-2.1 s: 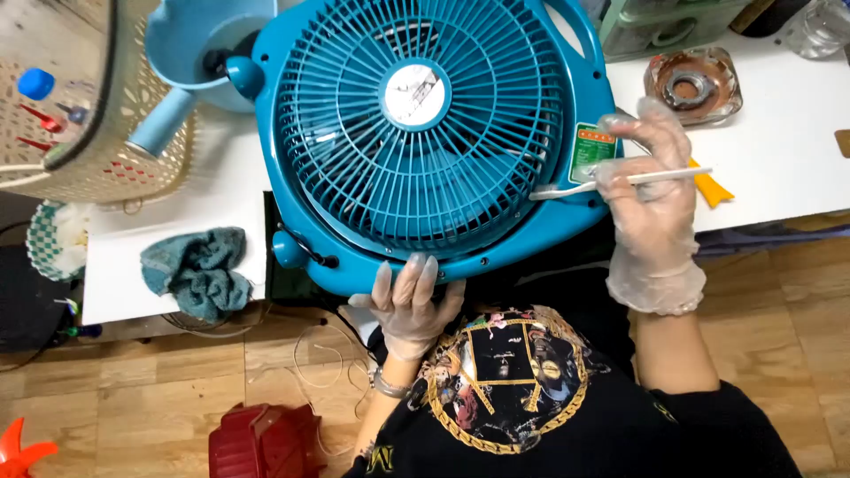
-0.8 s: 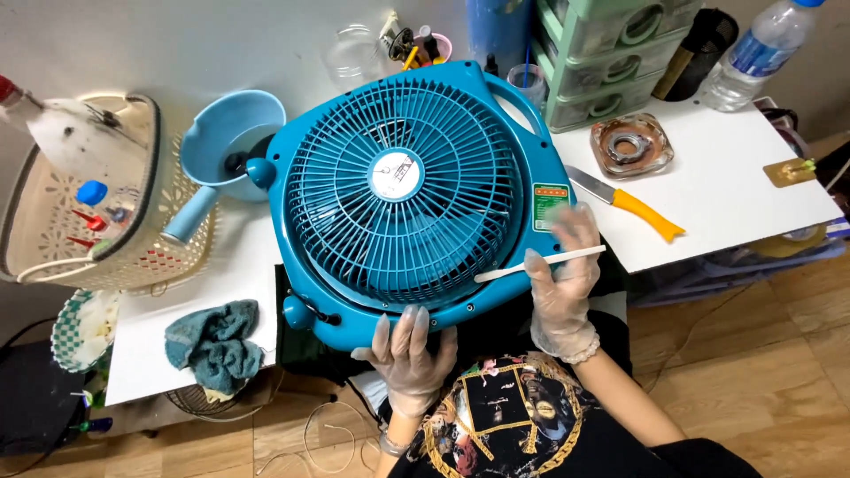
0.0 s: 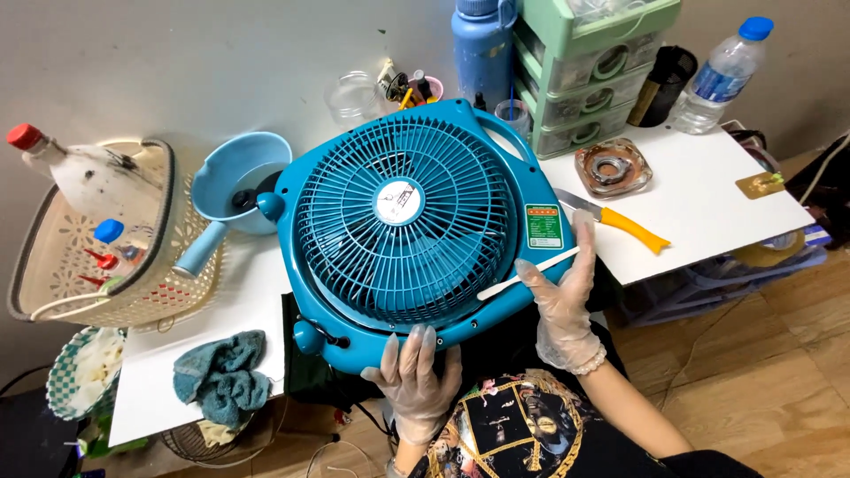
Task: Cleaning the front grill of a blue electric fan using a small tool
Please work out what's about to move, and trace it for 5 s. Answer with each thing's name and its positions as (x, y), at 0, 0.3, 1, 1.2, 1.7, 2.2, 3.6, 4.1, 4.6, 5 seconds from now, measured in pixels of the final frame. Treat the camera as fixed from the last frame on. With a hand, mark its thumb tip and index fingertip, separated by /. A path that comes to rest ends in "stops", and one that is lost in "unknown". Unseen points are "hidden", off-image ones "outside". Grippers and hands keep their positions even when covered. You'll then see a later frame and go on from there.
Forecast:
right hand: (524, 265)/(580, 223) (524, 265)/(577, 223) (528, 270)/(578, 229) (528, 268)/(570, 226) (530, 271)/(570, 228) (530, 272)/(570, 233) (540, 266)/(561, 243) (534, 248)/(548, 220) (536, 243)/(555, 208) (530, 256)/(549, 218)

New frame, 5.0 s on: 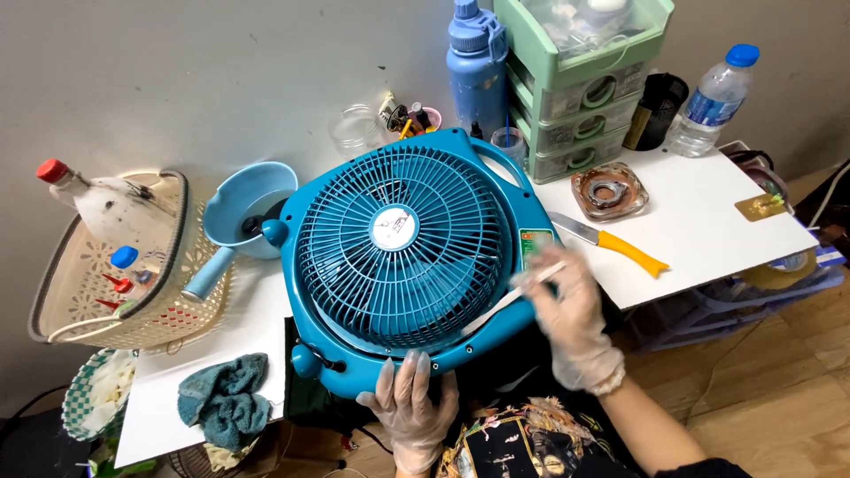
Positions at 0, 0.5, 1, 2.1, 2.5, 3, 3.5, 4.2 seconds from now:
right hand: (520, 282)/(538, 245) (531, 277)/(546, 245) (526, 275)/(541, 256) (522, 283)/(535, 258) (536, 273)/(554, 253) (527, 283)/(548, 258) (528, 284)/(549, 255) (526, 275)/(528, 262)

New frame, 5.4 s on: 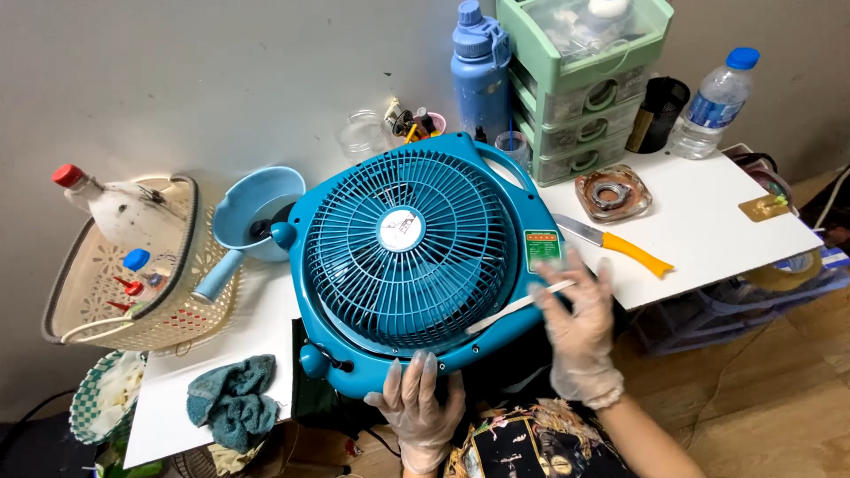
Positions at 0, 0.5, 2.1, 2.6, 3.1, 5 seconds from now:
white toothbrush: (521, 304) (541, 293) (505, 300) stops
left hand: (451, 371)/(431, 360) (453, 372)/(431, 361) (453, 376)/(436, 364) (454, 380)/(437, 370) (456, 378)/(437, 367) (458, 391)/(443, 388)
right hand: (530, 289)/(535, 273) (545, 288)/(583, 261) unknown

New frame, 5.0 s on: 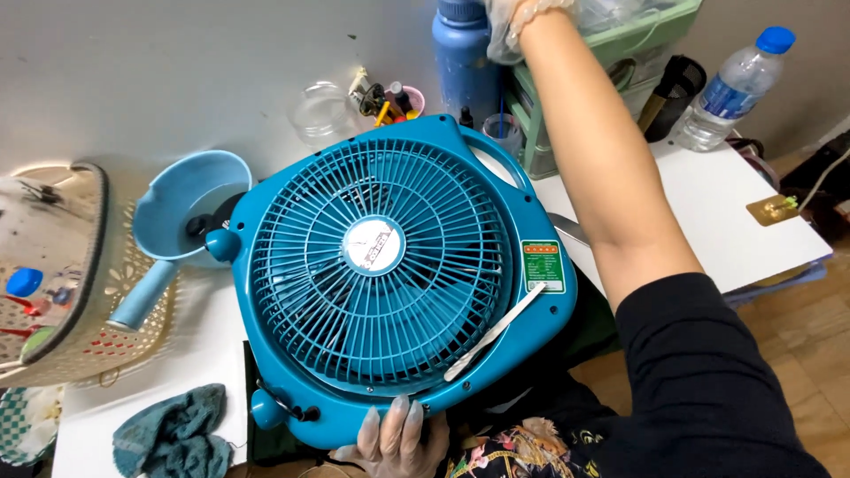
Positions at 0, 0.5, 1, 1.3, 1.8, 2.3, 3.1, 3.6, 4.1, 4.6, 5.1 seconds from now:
white toothbrush: (497, 331) (497, 331) (497, 331) (497, 331) (497, 331) (490, 329) (502, 337) (508, 338) (517, 319) (518, 317) (522, 310)
left hand: (437, 408)/(421, 410) (438, 402)/(417, 400) (437, 402)/(415, 392) (436, 394)/(417, 389) (433, 388)/(416, 382) stops

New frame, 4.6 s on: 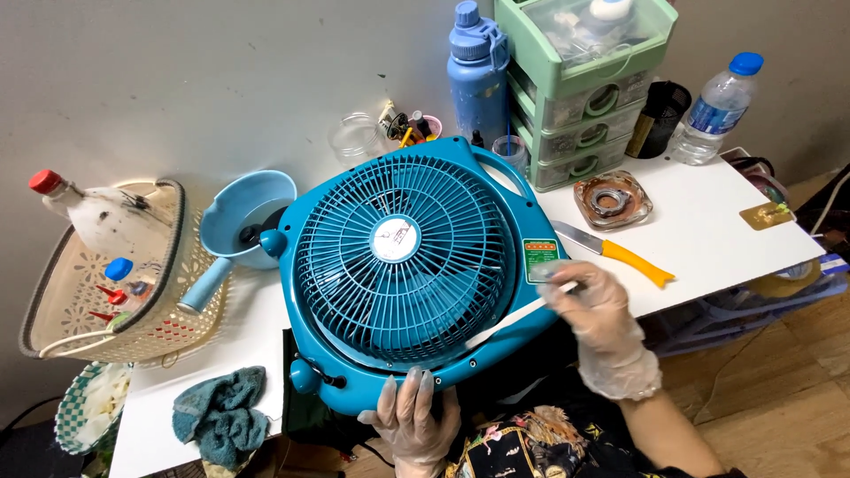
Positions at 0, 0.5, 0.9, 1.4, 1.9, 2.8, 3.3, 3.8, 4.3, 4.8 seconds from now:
white toothbrush: (521, 313) (524, 306) (474, 343) (519, 314) (533, 302) (521, 306) (526, 297) (537, 292) (516, 308) (499, 319)
right hand: (545, 293)/(551, 280) (544, 283)/(554, 263) (491, 329)/(495, 306) (535, 291)/(549, 269) (553, 283)/(570, 262) (525, 297)/(565, 257) (533, 283)/(557, 251) (547, 281)/(569, 261) (525, 294)/(551, 260) (508, 307)/(535, 271)

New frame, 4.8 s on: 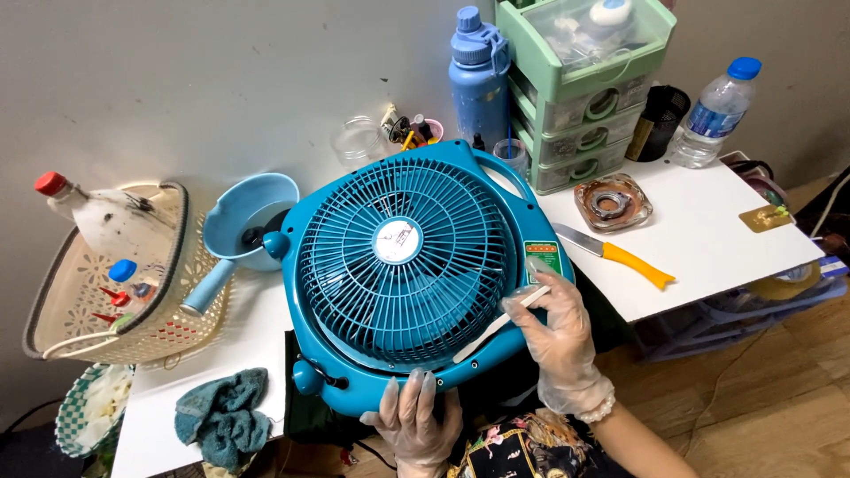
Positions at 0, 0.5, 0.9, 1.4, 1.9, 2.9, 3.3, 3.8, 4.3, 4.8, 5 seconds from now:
white toothbrush: (502, 320) (517, 310) (534, 296) (523, 305) (505, 319) (523, 308) (537, 297) (514, 312) (503, 320) (498, 323) (523, 306)
right hand: (511, 308)/(537, 272) (525, 298)/(553, 262) (543, 284)/(574, 251) (532, 291)/(560, 256) (514, 304)/(540, 271) (533, 296)/(558, 261) (546, 284)/(578, 255) (523, 296)/(550, 263) (512, 306)/(541, 268) (510, 308)/(528, 286) (533, 293)/(563, 260)

